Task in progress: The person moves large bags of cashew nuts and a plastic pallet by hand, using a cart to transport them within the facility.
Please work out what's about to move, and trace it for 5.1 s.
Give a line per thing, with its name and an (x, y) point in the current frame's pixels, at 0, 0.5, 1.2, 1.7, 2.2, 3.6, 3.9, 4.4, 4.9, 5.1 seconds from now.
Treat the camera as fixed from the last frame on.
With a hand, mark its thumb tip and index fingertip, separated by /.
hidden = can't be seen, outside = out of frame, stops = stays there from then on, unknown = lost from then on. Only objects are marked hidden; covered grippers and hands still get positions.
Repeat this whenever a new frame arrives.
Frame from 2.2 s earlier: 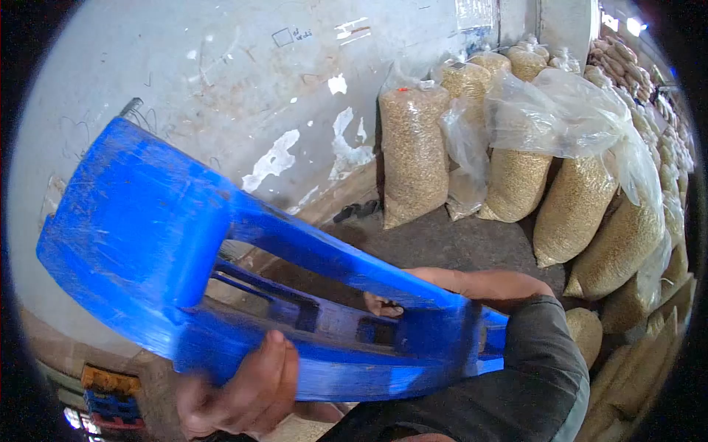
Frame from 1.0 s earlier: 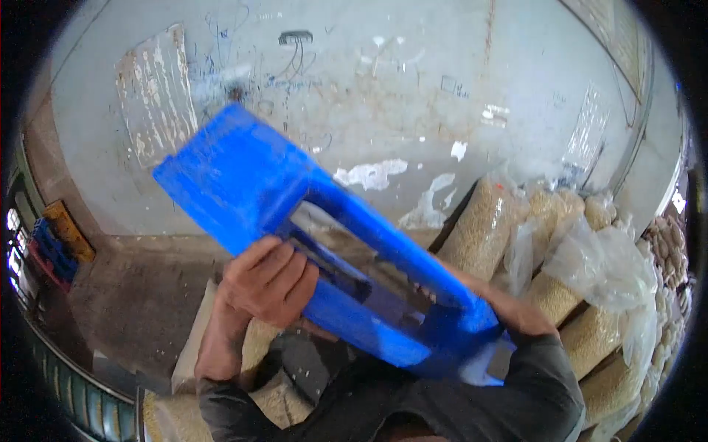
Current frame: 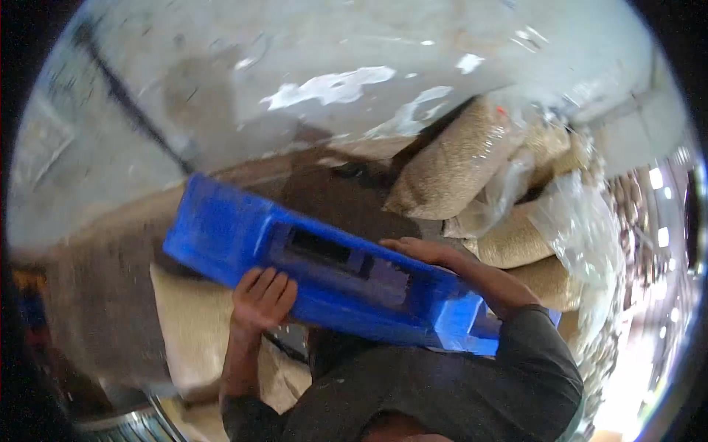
blue plastic pallet: (348, 271) (482, 257) (512, 278) (544, 288) (566, 295) (544, 284) (533, 272) (447, 242) (342, 205) (288, 178)
left hand: (291, 298)/(287, 288) (336, 252)/(332, 214) (433, 281)/(429, 255) unknown
right hand: (387, 248)/(380, 252) (536, 265)/(541, 257) (561, 290)/(566, 286) unknown

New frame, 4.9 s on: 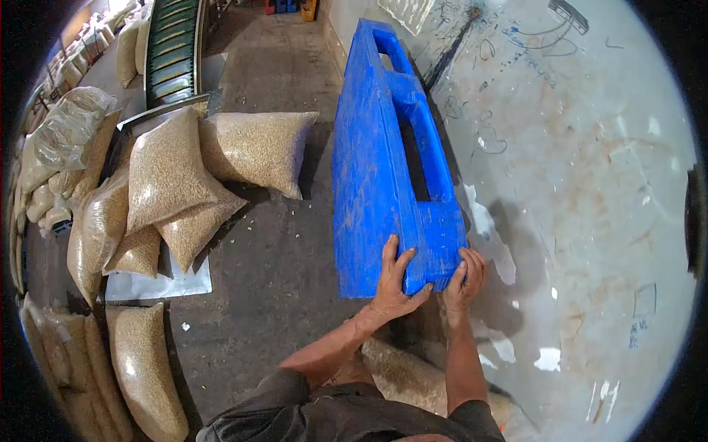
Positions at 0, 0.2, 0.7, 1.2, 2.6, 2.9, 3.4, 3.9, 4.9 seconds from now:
blue plastic pallet: (385, 166) (400, 133) (403, 73) (386, 27) outside outside outside outside outside
left hand: (426, 283)/(411, 248) (435, 237)/(419, 203) (427, 133)/(411, 109) (417, 67)/(401, 55) (363, 3)/(355, 1) (325, 28)/(320, 33) (286, 58)/(288, 70) (324, 6)/(327, 14) outside
right hand: (465, 260)/(466, 249) (466, 214)/(464, 206) (448, 117)/(447, 113) (417, 57)/(417, 55) outside outside outside outside (376, 8)/(383, 11)

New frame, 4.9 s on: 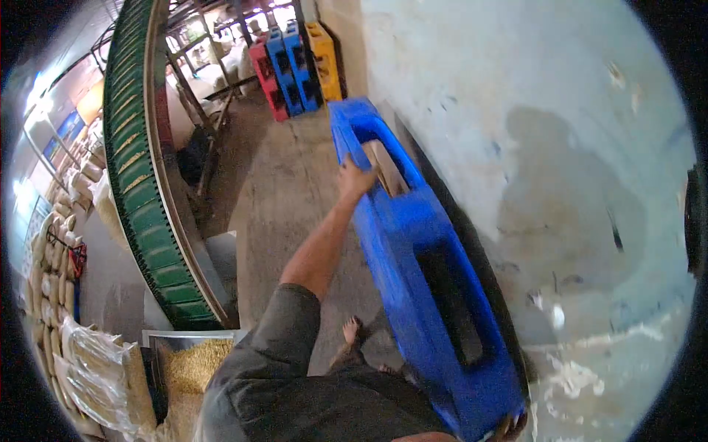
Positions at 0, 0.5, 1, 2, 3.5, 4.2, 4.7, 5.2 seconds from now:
blue plastic pallet: (418, 260) (406, 255) (395, 251) (321, 246) (263, 159) (232, 108) (228, 95) (221, 84)

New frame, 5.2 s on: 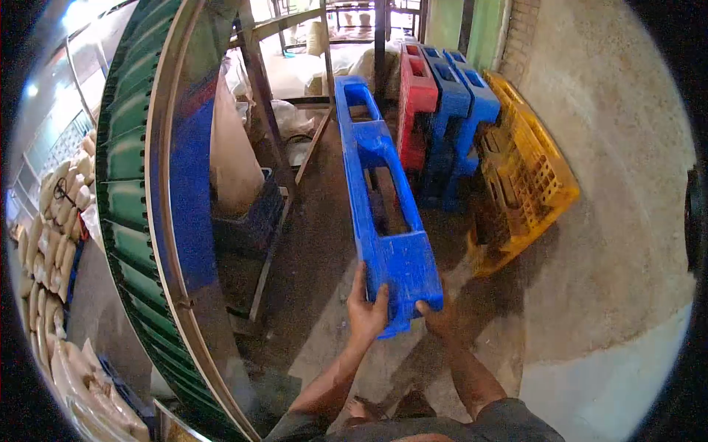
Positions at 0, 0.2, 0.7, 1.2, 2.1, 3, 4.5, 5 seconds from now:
blue plastic pallet: (382, 199) (373, 168) (353, 112) (337, 82) (327, 63) (307, 61) (318, 80) (320, 95)
left hand: (385, 286)/(363, 265) (372, 229)/(354, 215) (345, 167)/(336, 167) (337, 112)/(325, 114) (321, 88)/(314, 88) (291, 82)/(289, 84) (314, 155)/(319, 160) (379, 186)/(387, 191)
right hand: (416, 304)/(432, 274) (401, 253)/(417, 227) (367, 167)/(381, 153) (352, 118)/(361, 113) (333, 95)/(345, 92) (303, 83)/(316, 81) (325, 123)/(327, 112) (361, 143)/(362, 143)

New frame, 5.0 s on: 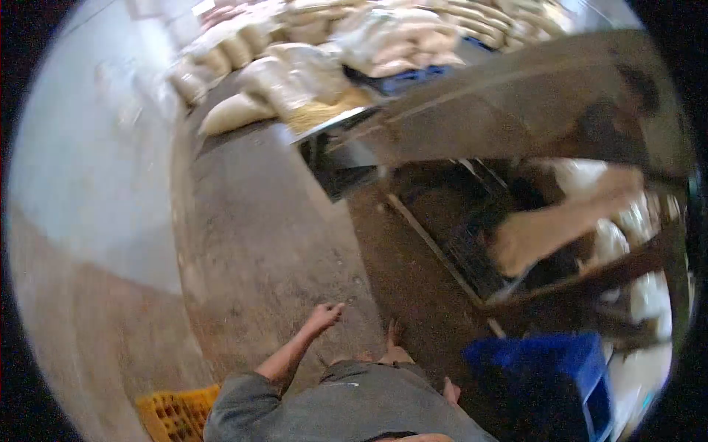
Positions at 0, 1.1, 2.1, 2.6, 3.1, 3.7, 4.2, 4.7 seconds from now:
left hand: (343, 305)/(339, 313) (265, 306)/(272, 314) (221, 212)/(223, 221) (204, 179)/(203, 188) (192, 140)/(195, 145) (216, 116)/(217, 119) (224, 120)/(223, 124) (234, 104)/(234, 108)
right hand: (443, 377)/(446, 382) (340, 232)/(353, 239) (281, 152)/(288, 156) (250, 122)/(256, 126) (244, 127)/(246, 132) (253, 111)/(256, 115) (260, 114)/(260, 118) (261, 121)/(261, 126)

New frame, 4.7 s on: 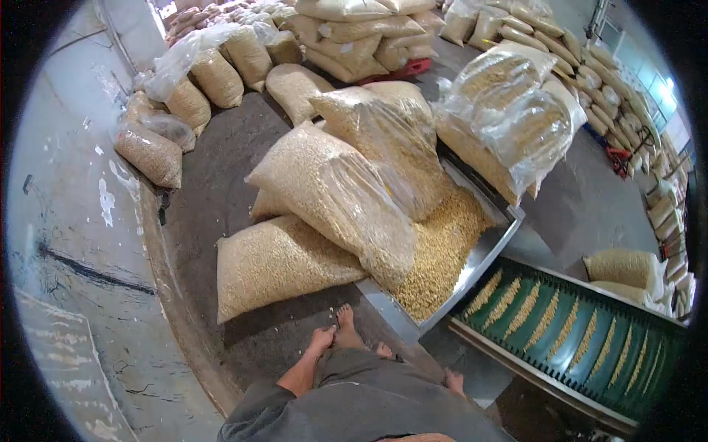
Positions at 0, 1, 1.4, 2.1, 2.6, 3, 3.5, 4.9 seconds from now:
left hand: (335, 328)/(335, 336) (324, 269)/(324, 278) (354, 266)/(350, 276) (369, 258)/(369, 266) (364, 264)/(358, 271) (357, 269)/(353, 279) (360, 265)/(355, 275) (354, 265)/(350, 273)
right hand: (446, 367)/(445, 375) (424, 317)/(424, 327) (446, 292)/(445, 299) (454, 302)/(451, 310) (455, 293)/(453, 300) (449, 290)/(447, 300) (448, 290)/(447, 300) (442, 284)/(444, 294)

